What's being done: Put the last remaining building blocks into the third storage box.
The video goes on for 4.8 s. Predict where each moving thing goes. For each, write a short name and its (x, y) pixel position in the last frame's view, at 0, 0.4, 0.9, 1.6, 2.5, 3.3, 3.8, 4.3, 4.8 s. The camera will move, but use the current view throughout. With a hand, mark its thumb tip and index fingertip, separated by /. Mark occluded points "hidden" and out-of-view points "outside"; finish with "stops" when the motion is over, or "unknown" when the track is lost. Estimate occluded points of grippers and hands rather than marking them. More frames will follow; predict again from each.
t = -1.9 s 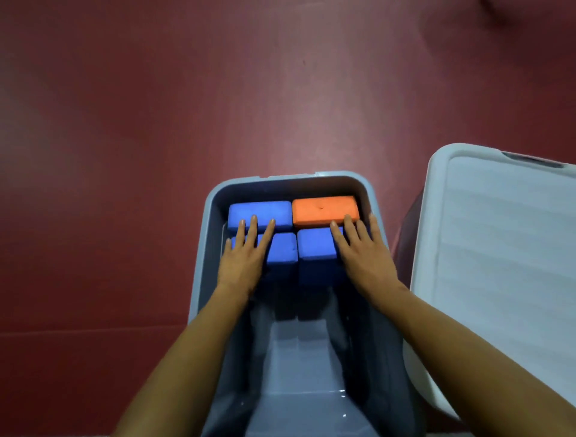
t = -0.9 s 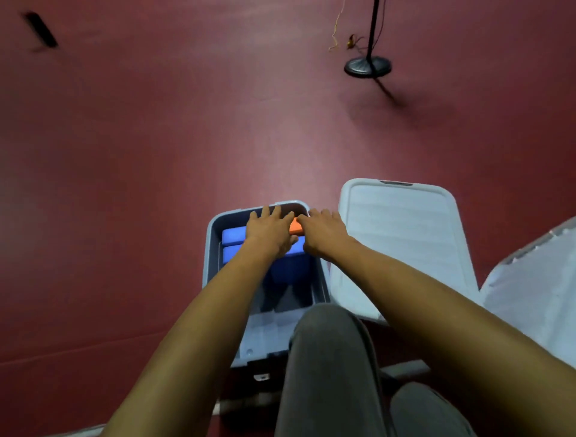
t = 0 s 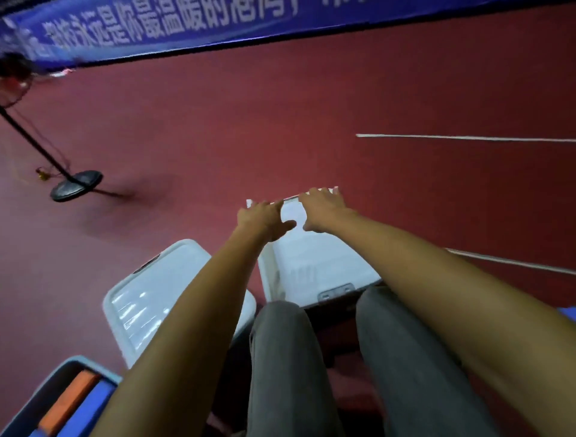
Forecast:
blue foam block: (568, 314) (568, 314) (568, 314) outside (467, 244) (154, 268) outside outside outside
green foam block: hidden outside outside outside (561, 271) (212, 235) (64, 373) outside outside
left hand: (295, 223)/(283, 205) (435, 236)/(427, 211) outside outside (489, 260)/(497, 225) (169, 267)/(147, 233) (9, 432)/outside outside outside
right hand: (308, 224)/(303, 199) (473, 263)/(484, 239) outside outside (547, 282)/(551, 239) (218, 235)/(191, 204) (76, 372)/(38, 350) (68, 436)/(29, 428) (94, 428)/(68, 428)

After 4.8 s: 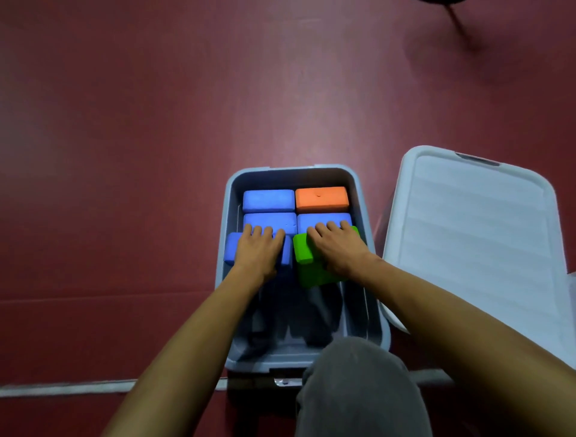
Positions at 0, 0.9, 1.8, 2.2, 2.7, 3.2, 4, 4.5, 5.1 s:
left hand: (271, 262)/(276, 234) (287, 267)/(285, 225) (299, 255)/(291, 220) (368, 224)/(363, 176) outside unknown
right hand: (331, 259)/(318, 234) (324, 255)/(321, 220) (323, 264)/(317, 218) (380, 230)/(376, 228) outside unknown

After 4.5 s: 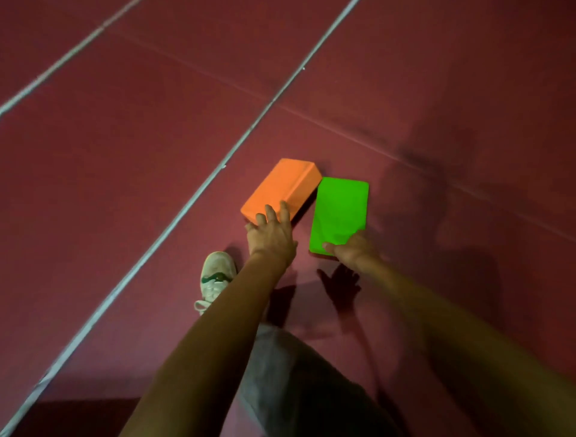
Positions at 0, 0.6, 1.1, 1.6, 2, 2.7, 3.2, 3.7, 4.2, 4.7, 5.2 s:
orange foam block: (283, 191) (287, 189) (227, 226) hidden hidden hidden hidden hidden hidden hidden hidden
green foam block: (340, 214) (334, 213) (318, 205) outside hidden hidden hidden hidden outside outside outside
left hand: (297, 239)/(280, 201) (286, 234)/(273, 201) (262, 249)/(234, 202) outside unknown
right hand: (320, 244)/(361, 235) (329, 235)/(345, 251) (298, 218)/(322, 179) outside unknown

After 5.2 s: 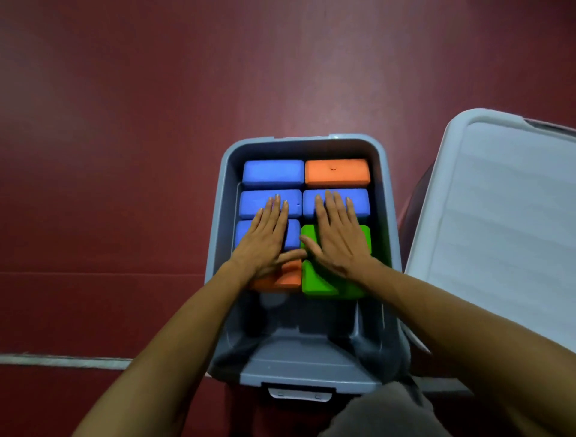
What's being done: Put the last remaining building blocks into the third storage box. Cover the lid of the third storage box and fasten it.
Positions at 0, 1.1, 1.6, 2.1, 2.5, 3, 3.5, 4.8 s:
left hand: (305, 250)/(284, 204) (291, 203)/(277, 179) (290, 207)/(277, 184) (291, 201)/(277, 177) (290, 201)/(277, 177) (291, 202)/(279, 176) (301, 219)/(287, 192) (482, 336)/(489, 275)
right hand: (304, 235)/(321, 199) (287, 296)/(306, 239) (289, 298)/(308, 233) (287, 285)/(307, 230) (284, 290)/(296, 233) (283, 284)/(282, 245) (299, 273)/(303, 230) outside

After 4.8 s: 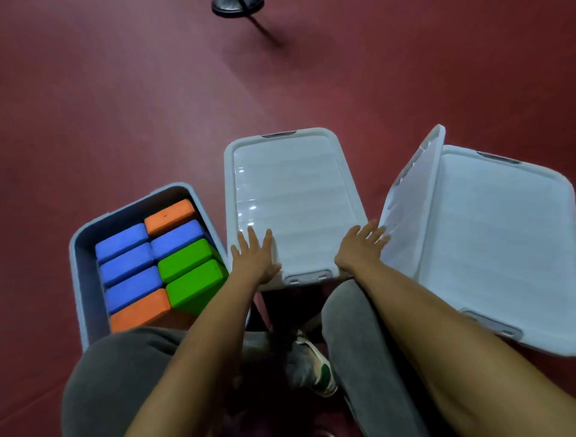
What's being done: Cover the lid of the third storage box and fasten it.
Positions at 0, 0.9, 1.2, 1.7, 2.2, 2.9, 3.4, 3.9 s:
white plastic box lid: (414, 207) (423, 210) (396, 196) (211, 232) (92, 266) (147, 289) (141, 293) (154, 281)
left hand: (280, 263)/(266, 228) (430, 187)/(425, 217) (418, 126)/(430, 169) (173, 200)/(153, 192) (18, 326)/(7, 299) (71, 377)/(76, 367) (86, 390)/(79, 368) (106, 374)/(84, 359)
right hand: (348, 255)/(361, 226) (417, 183)/(423, 167) (394, 137)/(415, 114) (152, 218)/(159, 216) (189, 273)/(235, 250) unknown

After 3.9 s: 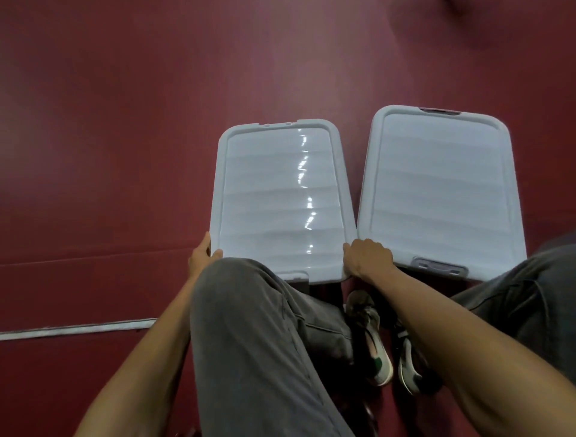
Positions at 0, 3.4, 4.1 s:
white plastic box lid: (282, 200) (281, 198) (284, 215)
left hand: (222, 255)/(208, 236) (280, 272)/(281, 253) (274, 144)/(271, 128)
right hand: (354, 251)/(355, 255) (285, 276)/(289, 249) (288, 147)/(288, 125)

